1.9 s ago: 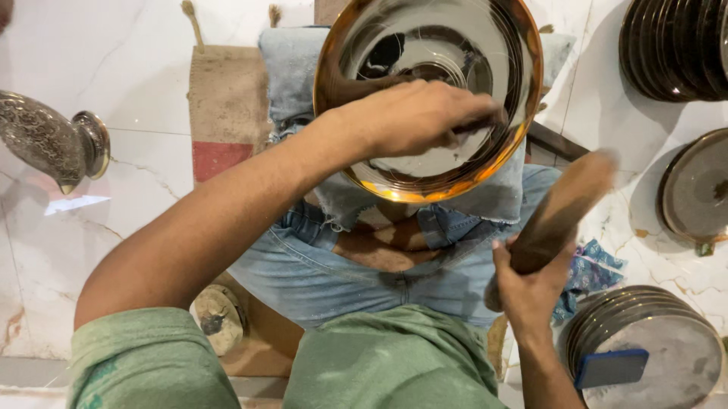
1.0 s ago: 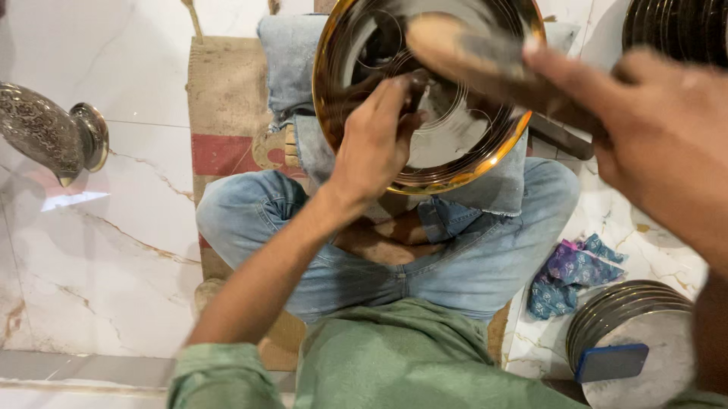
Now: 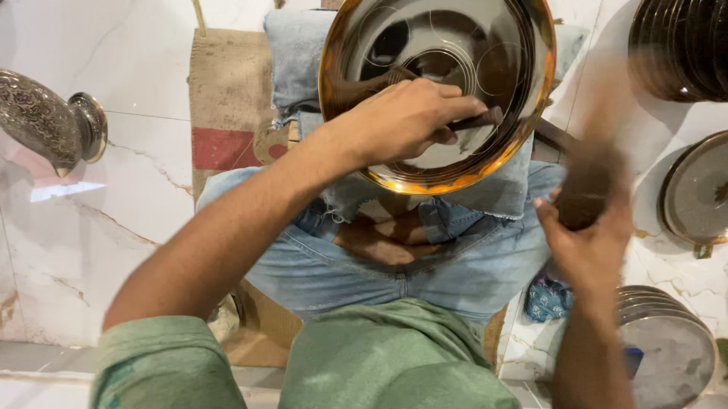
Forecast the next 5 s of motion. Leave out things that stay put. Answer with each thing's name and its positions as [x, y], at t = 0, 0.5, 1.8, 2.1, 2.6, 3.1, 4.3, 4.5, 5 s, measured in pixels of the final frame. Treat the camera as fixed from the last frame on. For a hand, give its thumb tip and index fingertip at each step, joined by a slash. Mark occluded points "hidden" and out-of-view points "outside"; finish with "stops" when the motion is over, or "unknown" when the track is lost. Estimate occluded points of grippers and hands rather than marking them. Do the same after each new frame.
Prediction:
long flat wooden mallet stick: [591, 176] [567, 196] [446, 63] [540, 54] [557, 119] [588, 181] [464, 101] [456, 110] [465, 75]
small metal engraving chisel: [475, 120] [477, 109] [377, 116] [376, 115] [449, 105] [455, 87] [369, 139] [359, 155] [373, 122]
left hand: [450, 136]/[483, 111] [456, 131]/[494, 93] [401, 120]/[382, 107] [400, 117]/[380, 108] [440, 124]/[454, 84] [447, 121]/[468, 68] [387, 130]/[366, 112] [379, 143]/[353, 132] [391, 128]/[377, 109]
right hand: [541, 199]/[612, 152] [515, 235]/[601, 194] [572, 125]/[472, 61] [524, 96]/outside [574, 160]/[624, 97] [533, 217]/[604, 179] [533, 114]/[449, 40] [505, 122]/[400, 65] [534, 119]/[503, 40]

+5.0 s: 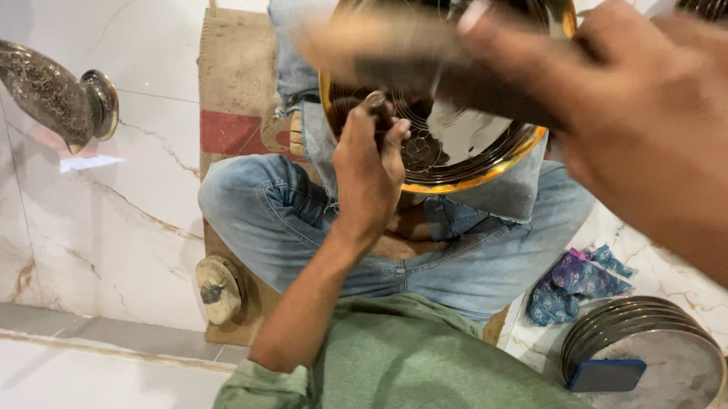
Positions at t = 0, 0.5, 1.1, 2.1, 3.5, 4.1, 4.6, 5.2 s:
long flat wooden mallet stick: hidden [562, 142] [577, 186] hidden [530, 271] [526, 279] [526, 279] [568, 289]
small metal engraving chisel: [381, 114] [461, 115] [430, 91] [376, 123] [283, 167] [373, 113] [392, 111] [482, 185]
left hand: [399, 121]/[386, 101] [447, 136]/[465, 104] [431, 121]/[445, 63] [399, 127]/[378, 109] [301, 161]/[277, 152] [396, 107]/[379, 103] [419, 118]/[402, 98] [451, 189]/[501, 184]
right hand: [549, 121]/[520, 34] [568, 186]/[636, 118] [535, 217]/[617, 174] [547, 105]/[478, 40] [486, 247]/[543, 215] [478, 163]/[514, 128] [505, 175]/[549, 142] [525, 305]/[563, 277]

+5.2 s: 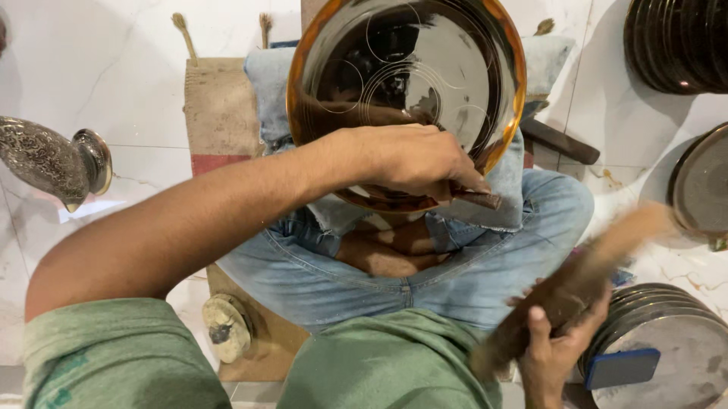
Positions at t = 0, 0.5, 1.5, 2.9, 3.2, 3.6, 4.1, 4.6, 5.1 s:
long flat wooden mallet stick: [569, 290] [526, 283] hidden [533, 275] [597, 272] [576, 200] [500, 103] [505, 78] [622, 148]
small metal engraving chisel: [472, 197] [473, 194] [379, 153] [485, 183] [484, 191] [467, 170] [386, 167] [393, 154] [458, 158]
left hand: [442, 204]/[491, 194] [449, 202]/[491, 188] [402, 159]/[378, 137] [467, 206]/[505, 183] [463, 207]/[506, 184] [451, 186]/[476, 153] [408, 167]/[380, 145] [409, 170]/[398, 147] [453, 184]/[471, 146]
right hand: [531, 307]/[564, 274] [498, 306]/[512, 285] [502, 120]/[520, 41] [493, 283]/[550, 262] [533, 269]/[615, 257] [552, 233]/[614, 186] [590, 160]/[554, 80] [538, 144]/[487, 73] [563, 214]/[600, 156]

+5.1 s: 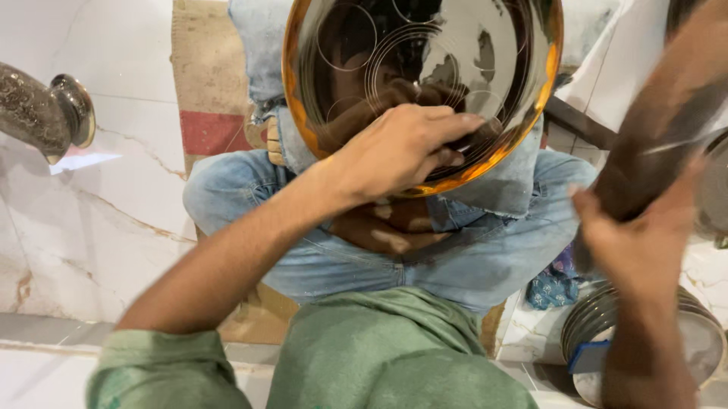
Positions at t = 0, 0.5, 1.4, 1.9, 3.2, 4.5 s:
long flat wooden mallet stick: [654, 136] [619, 205] [619, 252] [630, 140] [535, 87] [610, 204]
small metal engraving chisel: [466, 134] [475, 151] [492, 160] [464, 123] [422, 114] [483, 138]
left hand: [457, 162]/[481, 121] [457, 170]/[488, 136] [469, 176]/[519, 151] [443, 143]/[476, 101] [428, 136]/[421, 100] [460, 157]/[506, 126]
right hand: [570, 201]/[620, 142] [536, 225]/[617, 199] [576, 241]/[684, 238] [596, 185]/[633, 119] [584, 125]/[571, 44] [545, 233]/[628, 208]

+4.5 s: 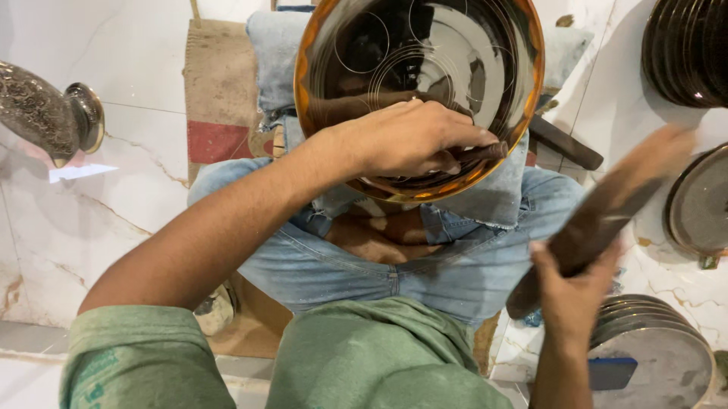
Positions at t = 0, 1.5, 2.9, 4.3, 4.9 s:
long flat wooden mallet stick: [597, 222] [422, 48] [581, 211] [521, 114] [529, 111]
small metal engraving chisel: [475, 153] [372, 141] [468, 133] [372, 130] [378, 135]
left hand: [454, 172]/[497, 143] [398, 139]/[376, 129] [448, 151]/[486, 118] [397, 127]/[374, 119] [402, 120]/[387, 120]
right hand: [536, 248]/[614, 226] [495, 134]/[472, 1] [527, 236]/[604, 207] [547, 128]/[442, 75] [529, 105]/[435, 38]

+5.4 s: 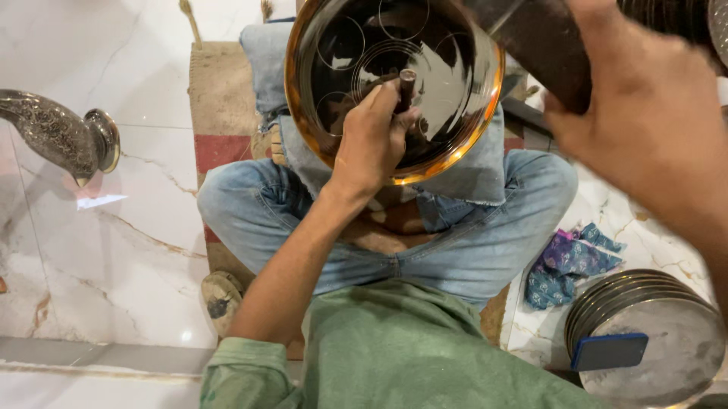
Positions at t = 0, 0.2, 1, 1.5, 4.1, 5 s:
long flat wooden mallet stick: [546, 45] [556, 60] [607, 182] [534, 242] [489, 71] [624, 122]
small metal engraving chisel: [406, 91] [418, 93] [451, 116] [460, 163] [383, 99] [344, 93]
left hand: [415, 112]/[408, 88] [420, 114]/[419, 89] [433, 135]/[462, 104] [441, 161]/[466, 164] [396, 98]/[388, 84] [381, 103]/[359, 80]
right hand: [552, 108]/[540, 37] [562, 134]/[535, 53] [534, 200]/[624, 168] [491, 249]/[520, 242] [529, 102]/[491, 10] [543, 137]/[651, 104]

